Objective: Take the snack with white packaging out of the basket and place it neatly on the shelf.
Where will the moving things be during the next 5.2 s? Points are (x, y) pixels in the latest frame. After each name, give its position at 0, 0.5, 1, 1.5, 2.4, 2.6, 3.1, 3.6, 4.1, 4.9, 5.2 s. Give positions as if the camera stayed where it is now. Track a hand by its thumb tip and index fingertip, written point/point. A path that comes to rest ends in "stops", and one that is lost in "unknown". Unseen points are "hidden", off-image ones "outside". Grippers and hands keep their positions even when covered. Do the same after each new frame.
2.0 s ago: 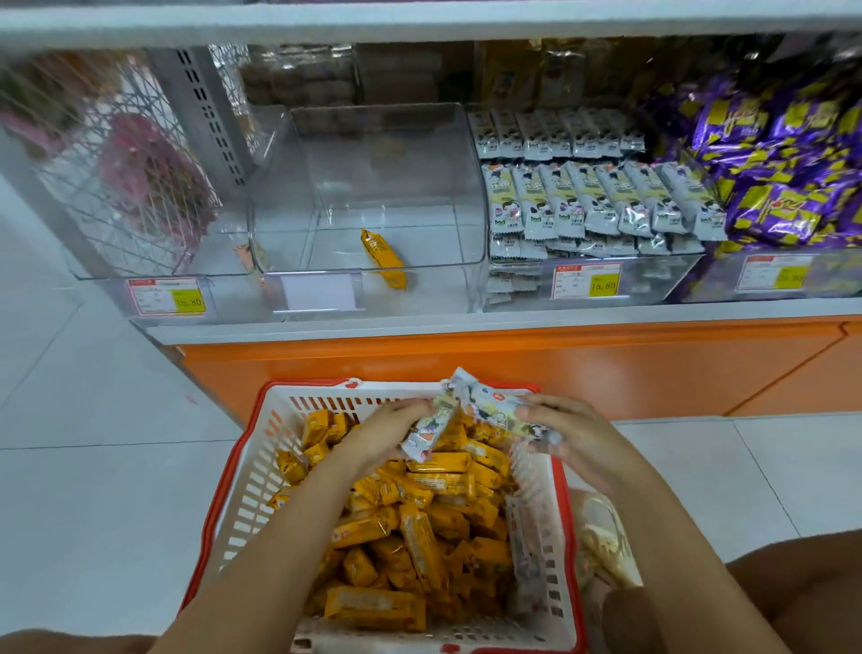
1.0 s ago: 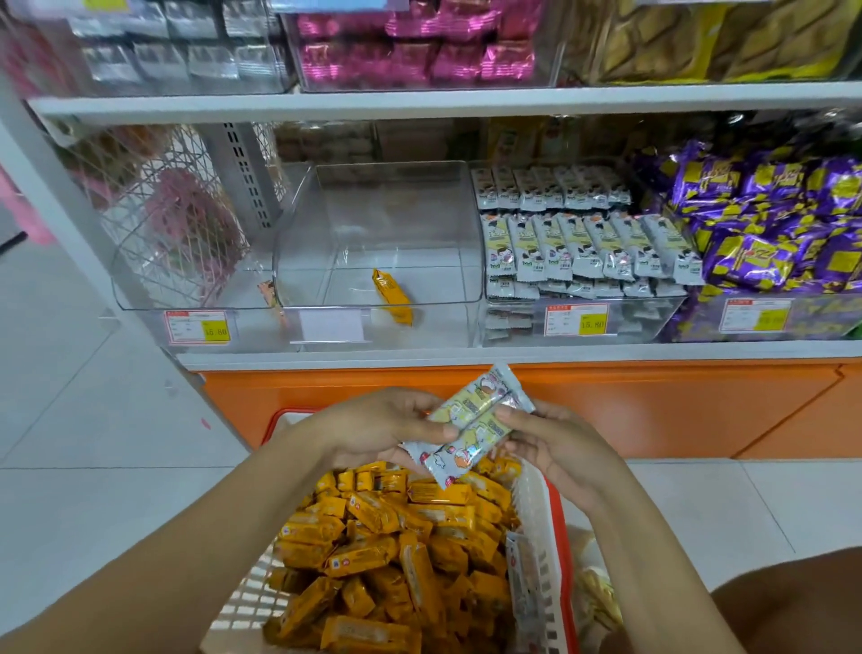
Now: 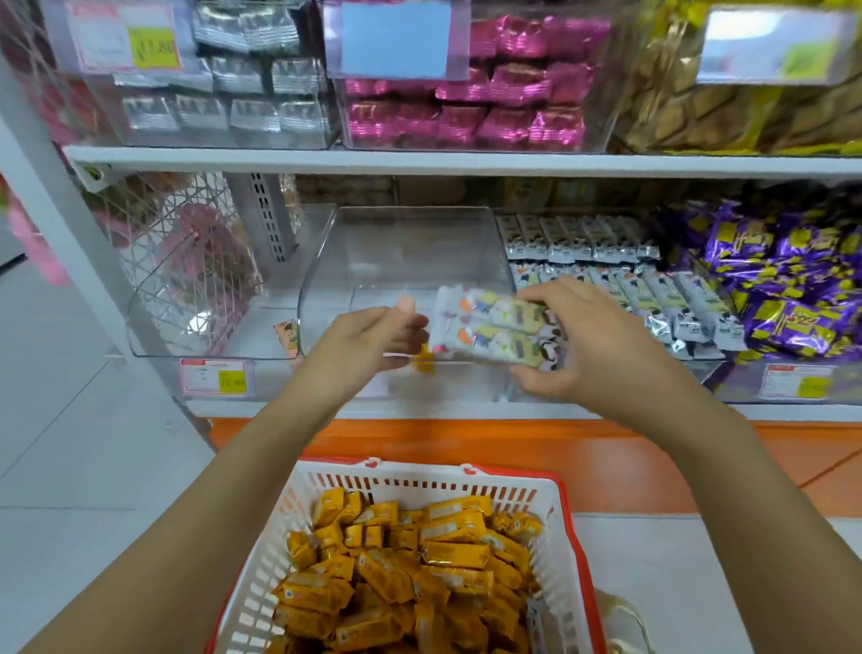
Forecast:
white snack packet: (496, 310) (578, 235) (536, 216) (532, 212) (536, 223) stops
white snack packet: (496, 345) (561, 250) (514, 222) (508, 217) (512, 224) stops
white snack packet: hidden hidden hidden hidden hidden hidden hidden (461, 597) (421, 580) (426, 594) (457, 613)
white snack packet: hidden hidden hidden hidden hidden hidden hidden outside outside outside (509, 647)
left hand: (413, 303)/(429, 324) (505, 335)/(505, 326) (493, 345)/(502, 349) (490, 344)/(501, 338) (365, 645)/(339, 642) outside (361, 653)/outside (450, 586)/(459, 601) (412, 568)/(415, 570) (429, 571)/(436, 575) (465, 585)/(484, 591)
right hand: (505, 366)/(509, 294) (563, 249)/(603, 268) (509, 204)/(543, 224) (496, 206)/(525, 226) (523, 653)/(522, 618) (531, 653)/(536, 595) (538, 632)/(531, 626) (484, 629)/(483, 603) outside outside (494, 557)/(510, 576)

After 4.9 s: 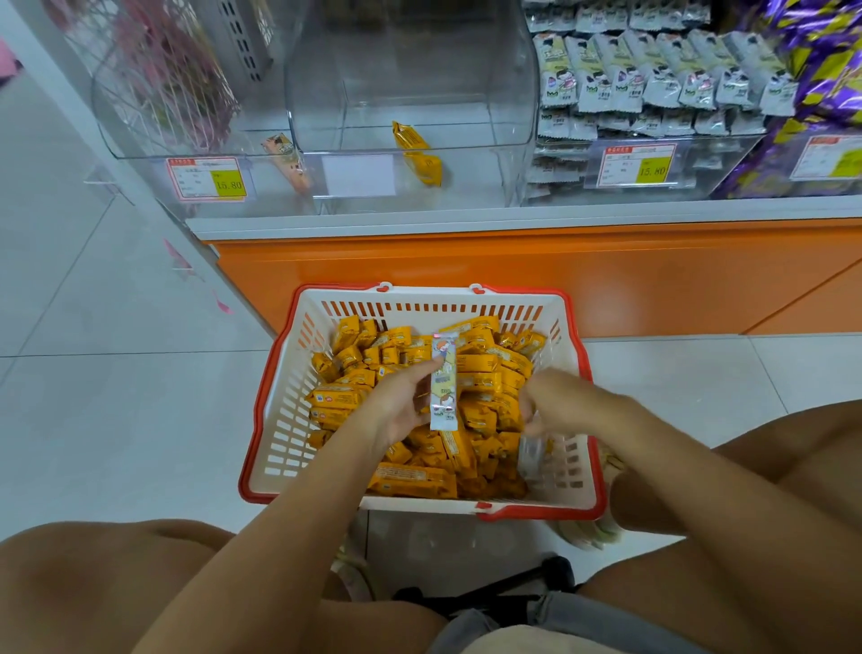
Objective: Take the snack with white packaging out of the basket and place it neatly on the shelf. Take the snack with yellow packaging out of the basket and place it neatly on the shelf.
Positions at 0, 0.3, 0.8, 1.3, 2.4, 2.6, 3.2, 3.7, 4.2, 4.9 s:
white snack packet: (443, 382) (472, 390) (473, 331) (526, 144) outside stops
white snack packet: (531, 452) (519, 400) (508, 328) (569, 120) outside outside outside stops
pair of yellow snack packets: hidden hidden hidden hidden hidden hidden (465, 332) (465, 332) (455, 334) (442, 313)
left hand: (445, 362)/(451, 367) (479, 364)/(495, 374) (501, 341)/(500, 318) (524, 132)/(556, 139) (552, 13)/outside (550, 21)/outside (465, 158)/(443, 205) (291, 345)/(268, 341) (293, 326)/(283, 339) (333, 320)/(322, 307)
right hand: (524, 432)/(531, 427) (507, 339)/(521, 356) (501, 277)/(520, 274) (532, 178)/(570, 120) outside outside (545, 123)/(576, 163) (495, 339)/(480, 308) (469, 351)/(478, 315) (464, 304)/(457, 314)

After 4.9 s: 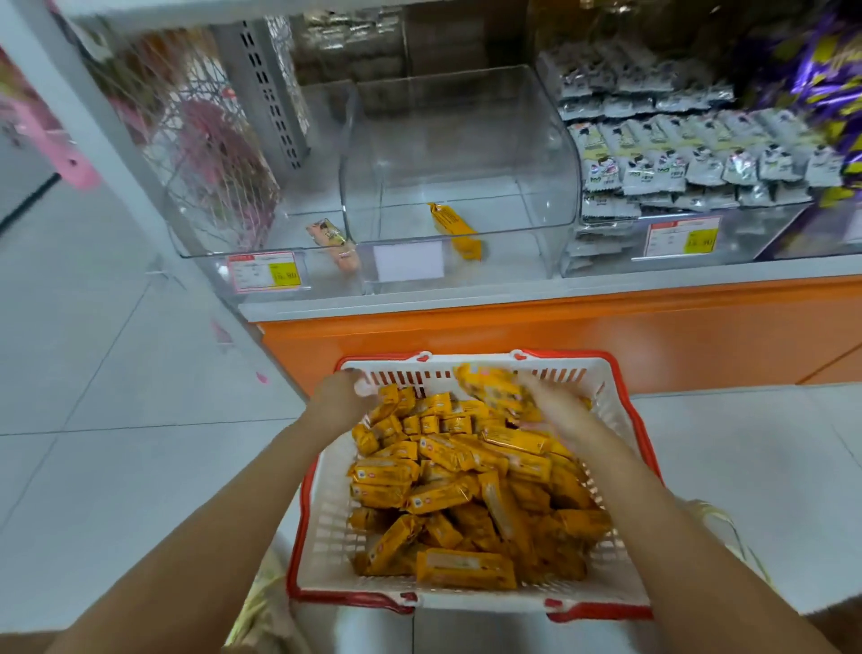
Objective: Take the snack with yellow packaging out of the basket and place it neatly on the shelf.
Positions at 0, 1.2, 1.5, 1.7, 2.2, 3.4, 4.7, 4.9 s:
yellow snack packet: (457, 231) (457, 231) (457, 231) (457, 231) (457, 231) (426, 189) stops
pair of yellow snack packets: (493, 388) (314, 160) (408, 156) (407, 175) (396, 189) stops
pair of yellow snack packets: hidden hidden hidden hidden hidden hidden (435, 446) (422, 398)
left hand: (378, 395)/(366, 380) (292, 152)/(319, 182) (359, 155)/(361, 177) (352, 165)/(346, 190) (349, 164)/(356, 191) (349, 161)/(362, 186) (353, 439)/(335, 438) (410, 409)/(397, 422)
right hand: (511, 375)/(503, 385) (319, 209)/(338, 139) (399, 163)/(425, 159) (385, 175)/(415, 170) (404, 185)/(404, 192) (442, 174)/(440, 180) (423, 438)/(454, 432) (421, 380)/(408, 389)

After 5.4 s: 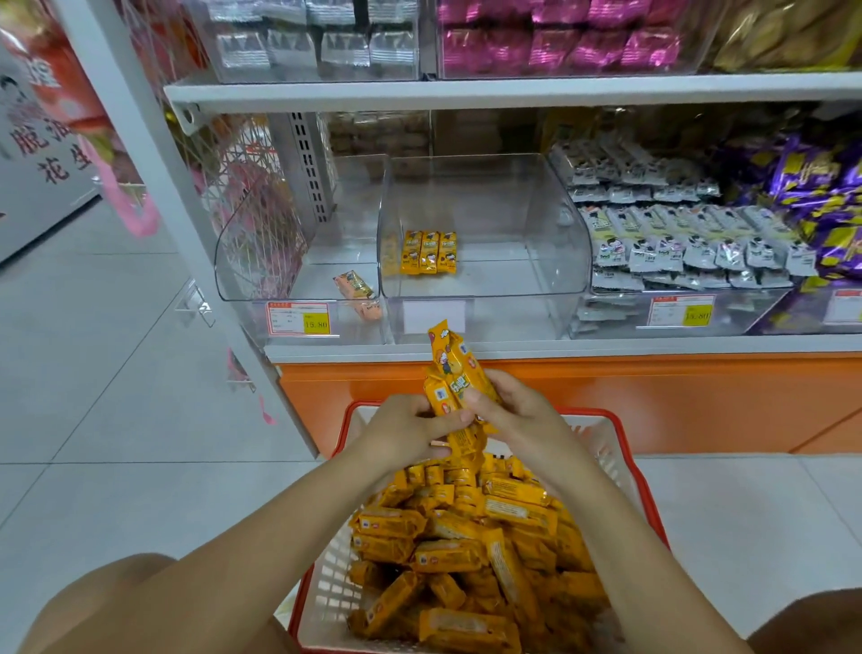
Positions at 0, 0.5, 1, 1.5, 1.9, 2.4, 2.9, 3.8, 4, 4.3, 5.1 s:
pair of yellow snack packets: (458, 387) (472, 365) (483, 359) (456, 288) (483, 230) (473, 251) stops
pair of yellow snack packets: hidden hidden hidden hidden hidden hidden hidden (443, 547) (445, 546) (450, 468) (468, 387)
left hand: (470, 412)/(471, 412) (476, 352)/(478, 368) (474, 345)/(481, 353) (459, 284)/(461, 289) (374, 265)/(381, 237) (371, 270)/(381, 239) (387, 311)/(387, 340) (344, 511)/(330, 521) (350, 507)/(330, 520) (394, 498)/(391, 474) (459, 393)/(459, 384)
right hand: (466, 390)/(452, 375) (493, 355)/(480, 349) (506, 350)/(498, 334) (445, 332)/(468, 270) (472, 234)/(491, 240) (461, 248)/(479, 258) (442, 259)/(467, 280) (442, 570)/(466, 532) (446, 576)/(465, 542) (443, 481)/(452, 474) (487, 397)/(465, 386)

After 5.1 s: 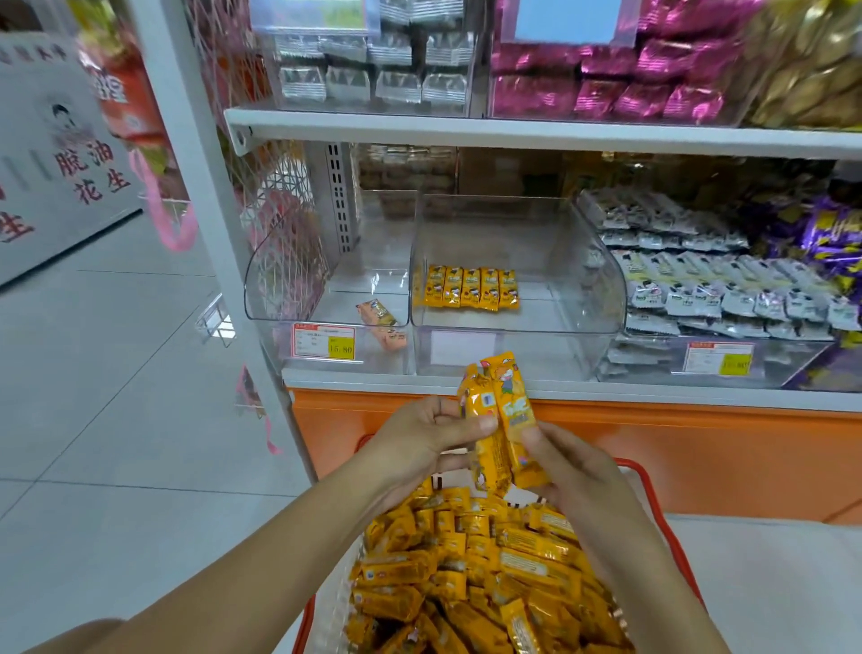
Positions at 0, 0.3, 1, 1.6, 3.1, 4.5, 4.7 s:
pair of yellow snack packets: (501, 422) (499, 417) (526, 260) (530, 282) (536, 292) stops
pair of yellow snack packets: hidden hidden hidden hidden (375, 595) (483, 421) (499, 412)
left hand: (494, 428)/(489, 419) (513, 412)/(511, 409) (438, 284)/(424, 270) (409, 306)/(419, 268) (323, 580)/(307, 576) (479, 403)/(491, 399) (496, 398)/(507, 395)
right hand: (525, 433)/(499, 421) (521, 435)/(521, 384) (515, 288)/(543, 250) (530, 294)/(527, 295) (373, 640)/(398, 562) (503, 436)/(506, 386) (465, 450)/(511, 372)

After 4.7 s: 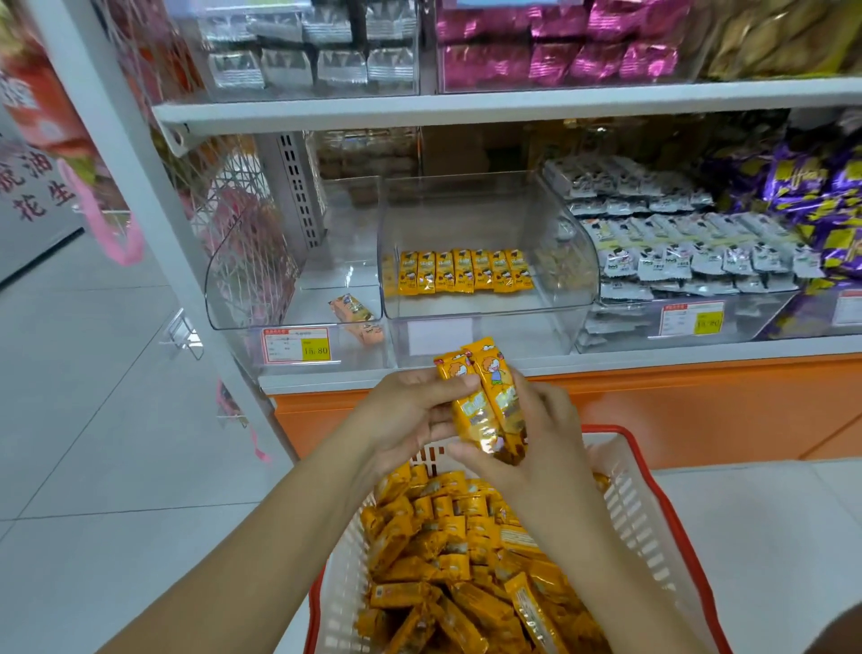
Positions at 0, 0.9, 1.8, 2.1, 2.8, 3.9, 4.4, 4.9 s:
pair of yellow snack packets: (482, 399) (421, 308) stops
pair of yellow snack packets: hidden hidden (377, 541) (375, 539) (374, 544) (434, 448) (473, 428) (473, 365)
left hand: (478, 385)/(489, 380) (372, 322)/(383, 290) (301, 531)/(294, 553) (292, 551)/(287, 582) (303, 553)/(307, 564) (413, 439)/(420, 409) (463, 410)/(467, 400) (487, 355)/(481, 347)
right hand: (450, 441)/(490, 357) (407, 316)/(421, 313) (403, 471)/(418, 458) (385, 561)/(382, 495) (384, 579)/(360, 527) (466, 460)/(429, 431) (507, 421)/(478, 422) (451, 406)/(494, 336)

